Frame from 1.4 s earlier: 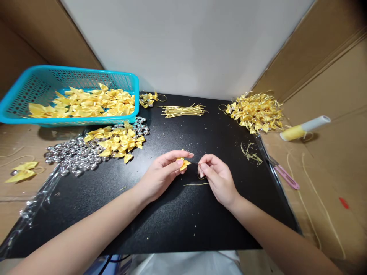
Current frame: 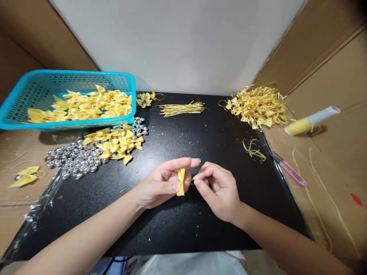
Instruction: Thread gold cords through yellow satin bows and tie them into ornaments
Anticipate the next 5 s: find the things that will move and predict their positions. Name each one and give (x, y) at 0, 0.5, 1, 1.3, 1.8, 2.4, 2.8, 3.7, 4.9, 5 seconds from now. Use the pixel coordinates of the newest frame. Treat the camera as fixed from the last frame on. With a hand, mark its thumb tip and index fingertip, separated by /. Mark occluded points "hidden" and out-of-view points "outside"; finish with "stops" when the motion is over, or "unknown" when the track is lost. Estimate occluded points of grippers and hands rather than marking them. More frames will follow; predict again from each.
yellow satin bow: (181, 182) (182, 183) (185, 184) (185, 182) (190, 170) (184, 173) (183, 177) stops
left hand: (136, 188)/(140, 164) (137, 189)/(140, 165) (141, 193)/(145, 170) (141, 192)/(146, 172) (143, 178)/(144, 168) (139, 177)/(134, 178) (140, 180)/(133, 180) stops
right hand: (148, 183)/(151, 189) (146, 183)/(147, 188) (143, 180)/(145, 185) (143, 181)/(144, 185) (150, 171)/(150, 177) (153, 175)/(152, 181) (151, 179)/(150, 184) (151, 179)/(151, 185) (153, 184)/(151, 188) (152, 184)/(150, 187)

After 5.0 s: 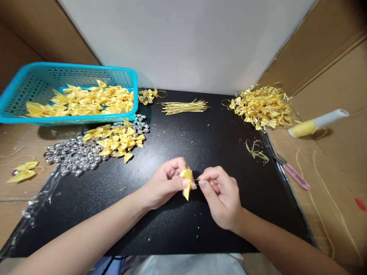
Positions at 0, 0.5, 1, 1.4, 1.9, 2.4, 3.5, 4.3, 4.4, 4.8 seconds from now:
yellow satin bow: (188, 182) (190, 183) (188, 183) (187, 183) (187, 183) (187, 182) (189, 177) (194, 177) (194, 175) (194, 172)
left hand: (145, 183)/(133, 182) (146, 187)/(137, 182) (144, 188)/(134, 183) (143, 187)/(134, 182) (143, 188)/(133, 183) (143, 187)/(133, 181) (145, 181)/(133, 177) (148, 180)/(148, 178) (148, 179)/(147, 175) (147, 177)/(148, 174)
right hand: (155, 185)/(153, 188) (153, 186)/(152, 189) (153, 186)/(153, 189) (154, 185)/(153, 188) (154, 186)/(153, 189) (155, 185)/(153, 188) (152, 181)/(151, 185) (153, 178)/(151, 182) (151, 177)/(151, 181) (147, 174)/(146, 180)

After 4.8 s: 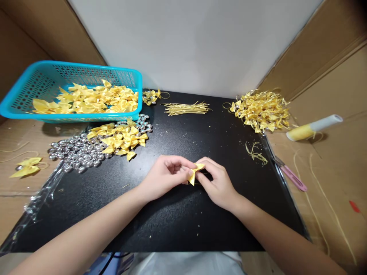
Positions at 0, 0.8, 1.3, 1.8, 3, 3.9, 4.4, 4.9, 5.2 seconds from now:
left hand: (149, 175)/(150, 173) (147, 179)/(147, 175) (147, 173)/(145, 171) (147, 176)/(145, 172) (147, 180)/(144, 176) (144, 184)/(146, 180) stops
right hand: (149, 173)/(148, 178) (148, 174)/(145, 178) (147, 174)/(147, 179) (150, 177)/(151, 182) (151, 179)/(153, 184) (147, 176)/(144, 180) (144, 176)/(143, 181) stops

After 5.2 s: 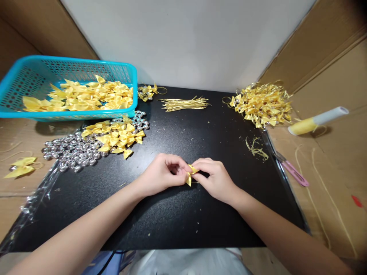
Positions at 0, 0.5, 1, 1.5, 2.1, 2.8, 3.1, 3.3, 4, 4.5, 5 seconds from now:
yellow satin bow: (190, 173) (191, 175) (191, 173) (196, 166) (201, 168) (202, 165) (198, 160) (199, 162) (195, 155) hidden hidden
gold cord with needle: (196, 183) (201, 179) (207, 176) (215, 171) (204, 185) (208, 185) (251, 148) (264, 148) (274, 150) (334, 180) (337, 169)
left hand: (143, 181)/(144, 179) (143, 181)/(143, 180) (143, 181)/(144, 177) (143, 176)/(138, 169) (147, 175)/(138, 175) (146, 173)/(138, 172) (140, 169)/(139, 166) (140, 172)/(142, 167) (134, 165)/(139, 165) (160, 174)/(168, 148) (157, 160)/(154, 171)
right hand: (143, 175)/(142, 181) (145, 176)/(143, 182) (145, 175)/(143, 180) (149, 170)/(145, 164) (150, 168)/(147, 172) (148, 166)/(146, 170) (265, 124)/(261, 132) (365, 103)/outside (355, 126)/(354, 124) (308, 139)/(291, 131) (322, 127)/(292, 126)

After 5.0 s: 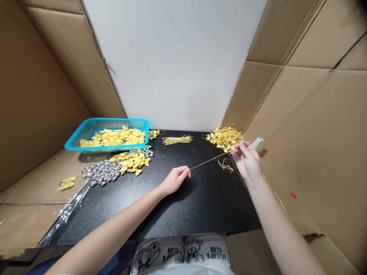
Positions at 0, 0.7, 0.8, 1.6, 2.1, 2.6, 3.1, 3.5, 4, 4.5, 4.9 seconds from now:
yellow satin bow: hidden (181, 183) (179, 183) (181, 187) (182, 189) (184, 191) (197, 193) (195, 173) (194, 177) (192, 176) (185, 176)
gold cord with needle: (210, 160) (199, 164) (197, 169) (174, 169) (176, 174) (179, 176) (198, 166) (201, 139) (196, 151) (196, 154) (199, 158)
small silver bell: hidden hidden hidden (169, 165) (174, 170) (177, 173) (194, 155) (198, 177) (193, 179) hidden hidden
left hand: (142, 171)/(141, 181) (94, 178)/(97, 173) (74, 181)/(75, 178) (127, 170)/(128, 172) (132, 176)/(133, 175) (135, 177)/(135, 178) (149, 129)/(148, 131) (157, 95)/(155, 99) (151, 116)/(152, 117) (146, 177)/(141, 179) (145, 175)/(142, 177)
right hand: (194, 144)/(195, 145) (197, 143)/(199, 143) (199, 144)/(202, 144) (131, 175)/(132, 180) (133, 177)/(135, 183) (134, 178)/(135, 182) (149, 154)/(146, 154) (170, 120)/(166, 115) (147, 119)/(149, 122) (169, 123)/(172, 127) (192, 124)/(196, 129)

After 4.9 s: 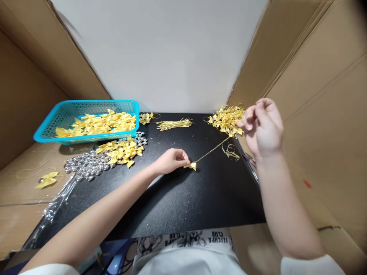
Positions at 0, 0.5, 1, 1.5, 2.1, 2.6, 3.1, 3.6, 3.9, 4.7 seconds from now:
yellow satin bow: (192, 166) (181, 167) (177, 166) (170, 160) (175, 167) (176, 160) (177, 159) (174, 155) (173, 156) (172, 159)
gold cord with needle: (215, 147) (221, 151) (209, 156) (222, 154) (224, 162) (206, 164) (191, 166) (178, 167) (176, 166) hidden
left hand: (144, 165)/(140, 167) (136, 166)/(139, 170) (132, 167)/(138, 171) (130, 166)/(129, 172) (135, 176)/(136, 180) (140, 178)/(141, 173) (139, 173)/(142, 172) (139, 169)/(136, 163) (139, 170)/(133, 168) (139, 172)/(132, 171)
right hand: (210, 100)/(214, 106) (265, 106)/(274, 110) (256, 132)/(258, 130) (274, 150)/(276, 150) (274, 152)/(289, 163) unknown

